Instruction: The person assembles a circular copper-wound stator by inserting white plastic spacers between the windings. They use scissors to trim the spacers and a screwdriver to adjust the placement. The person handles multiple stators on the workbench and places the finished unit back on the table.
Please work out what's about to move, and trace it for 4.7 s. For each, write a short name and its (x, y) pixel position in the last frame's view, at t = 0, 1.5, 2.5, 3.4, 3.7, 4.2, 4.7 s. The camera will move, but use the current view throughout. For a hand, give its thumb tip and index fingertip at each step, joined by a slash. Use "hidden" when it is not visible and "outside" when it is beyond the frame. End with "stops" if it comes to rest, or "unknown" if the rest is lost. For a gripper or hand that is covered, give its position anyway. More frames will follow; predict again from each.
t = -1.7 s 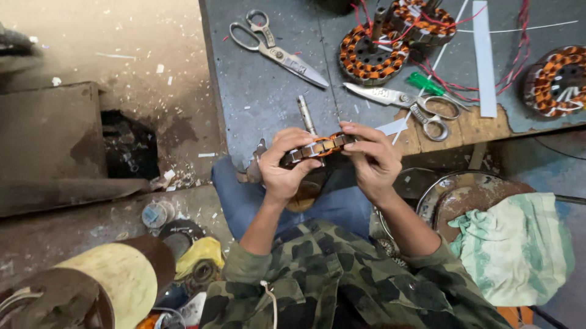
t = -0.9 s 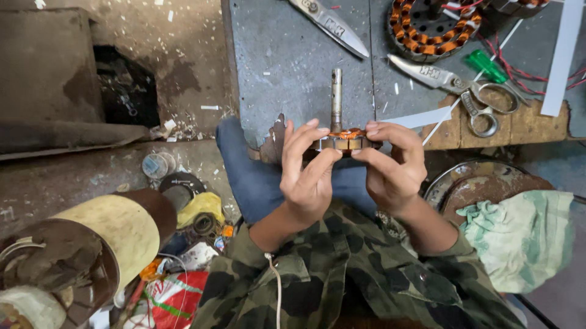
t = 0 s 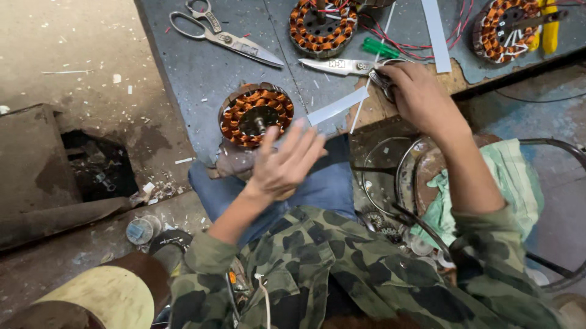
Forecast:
large steel scissors: (366, 69) (354, 171) (348, 170) (352, 74) stops
left hand: (322, 149)/(320, 131) (327, 129)/(318, 113) (325, 136)/(315, 118) (316, 186)/(313, 172) (325, 208)/(325, 192) (267, 209)/(263, 197) (231, 115)/(172, 86)
right hand: (398, 91)/(386, 68) (343, 199)/(348, 159) (336, 203)/(343, 157) (330, 196)/(329, 181) (348, 190)/(346, 185) (324, 189)/(322, 185) (328, 191)/(325, 187)

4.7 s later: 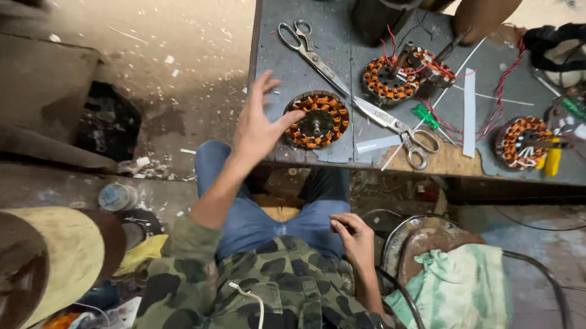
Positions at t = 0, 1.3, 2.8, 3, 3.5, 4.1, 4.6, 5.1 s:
copper-wound stator with shaft: (316, 120) (334, 148) (340, 149) (342, 151) (339, 153) (334, 161) stops
small white plastic spacer: hidden (348, 158) (357, 161) (357, 161) (358, 163) (347, 176) (348, 174) (344, 159)
left hand: (298, 115)/(268, 72) (337, 168)/(342, 140) (345, 166)/(352, 144) (343, 168)/(350, 144) (342, 175)/(350, 150) (349, 184)/(345, 155) (350, 187)/(345, 160) (346, 176)/(338, 150)
right hand: (334, 222)/(332, 217) (348, 161)/(354, 158) (354, 165)/(354, 157) (359, 169)/(356, 158) (360, 172)/(356, 161) (343, 177)/(349, 155) (348, 180)/(351, 159) (342, 162)/(349, 147)

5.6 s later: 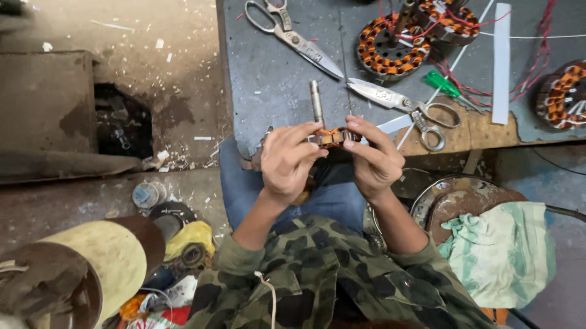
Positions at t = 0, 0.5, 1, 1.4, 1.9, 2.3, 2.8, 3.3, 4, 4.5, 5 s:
copper-wound stator with shaft: (325, 139) (326, 142) (316, 117) (310, 117) (310, 117) (310, 117) (310, 117) (310, 117) (310, 117) (310, 117) (320, 125)
large steel scissors: (405, 103) (405, 103) (405, 103) (404, 104) (478, 130) (369, 207) (369, 189) (373, 192) (412, 120) (398, 104) (398, 104)
short white plastic strip: (395, 124) (395, 124) (395, 124) (395, 124) (389, 142) (395, 138) (380, 122) (368, 117) stops
small white plastic spacer: hidden hidden hidden hidden hidden hidden (360, 146) (362, 150) (363, 170) (372, 173) (359, 165)
left hand: (325, 154)/(313, 144) (322, 151)/(318, 147) (306, 112)/(305, 103) (366, 168)/(372, 148) (358, 164)/(367, 151) (358, 151)/(359, 138) (361, 151)/(357, 135) (360, 153)/(354, 130) (360, 171)/(366, 161) (362, 174)/(363, 156) (322, 136)/(317, 106)
right hand: (346, 144)/(348, 142) (346, 145)/(342, 145) (379, 119)/(374, 103) (433, 136)/(427, 117) (458, 159)/(495, 131) (356, 241)/(371, 199) (356, 219)/(367, 181) (363, 230)/(369, 182) (410, 162)/(424, 114) (382, 169)/(384, 162) (383, 153)/(395, 140)

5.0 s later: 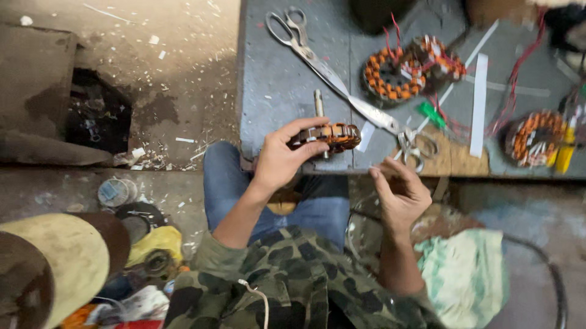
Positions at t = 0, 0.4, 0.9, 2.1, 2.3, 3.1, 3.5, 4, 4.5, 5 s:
copper-wound stator with shaft: (324, 137) (330, 159) (333, 161) (336, 165) (335, 165) (332, 171) (332, 170) (329, 158) (330, 166) (330, 166)
small white plastic spacer: (356, 179) (347, 169) (349, 169) (351, 171) (350, 173) (345, 185) (343, 184) (333, 158) (332, 170) (335, 171)
left hand: (324, 147)/(323, 120) (332, 177)/(332, 147) (335, 176)/(341, 152) (336, 181)/(343, 154) (336, 183)/(343, 156) (343, 196)/(340, 168) (343, 198)/(339, 171) (336, 174)/(329, 148) (336, 185)/(328, 159) (338, 187)/(331, 163)
right hand: (377, 171)/(389, 160) (347, 170)/(350, 170) (347, 172)/(349, 173) (352, 182)/(350, 172) (352, 184)/(348, 174) (341, 186)/(345, 165) (340, 187)/(346, 167) (337, 165)/(346, 142) (337, 178)/(345, 156) (340, 180)/(349, 158)

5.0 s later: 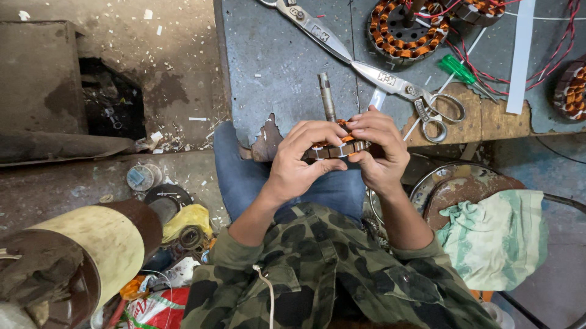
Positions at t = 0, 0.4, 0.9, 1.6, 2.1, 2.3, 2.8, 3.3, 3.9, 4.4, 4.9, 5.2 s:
copper-wound stator with shaft: (334, 146) (334, 141) (418, 246) (456, 274) (416, 297) (402, 219) (337, 112) (325, 126) (328, 125) (328, 126) (325, 123) (327, 128)
left hand: (345, 168)/(335, 142) (341, 161)/(333, 134) (374, 249)/(400, 247) outside outside/(431, 322) (386, 235)/(392, 210) (340, 128)/(334, 100) (348, 173)/(310, 121) (334, 141)/(329, 108) (335, 142)/(337, 114) (329, 137)/(329, 110) (330, 142)/(329, 116)
right hand: (348, 160)/(357, 134) (348, 149)/(356, 123) (437, 253)/(466, 212) (498, 255)/(510, 241) unknown

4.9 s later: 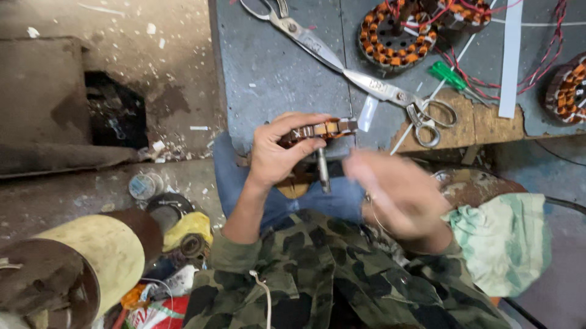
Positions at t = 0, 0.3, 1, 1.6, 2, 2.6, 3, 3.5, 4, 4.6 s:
copper-wound stator with shaft: (317, 131) (319, 135) (319, 137) (318, 138) (321, 139) (324, 143) (325, 145) (327, 143) (326, 139) (328, 144)
left hand: (321, 144)/(321, 118) (323, 149)/(320, 124) (326, 151)/(323, 125) (326, 153)/(322, 126) (330, 153)/(327, 127) (334, 156)/(331, 129) (335, 160)/(331, 132) (332, 157)/(330, 129) (333, 151)/(330, 123) (336, 160)/(333, 132)
right hand: (353, 196)/(353, 180) outside (350, 151)/(354, 150) (344, 149)/(343, 149) (343, 152)/(341, 150) (347, 154)/(342, 152) (350, 156)/(343, 154) (347, 159)/(343, 152) (357, 163)/(342, 150) (355, 168)/(343, 155)

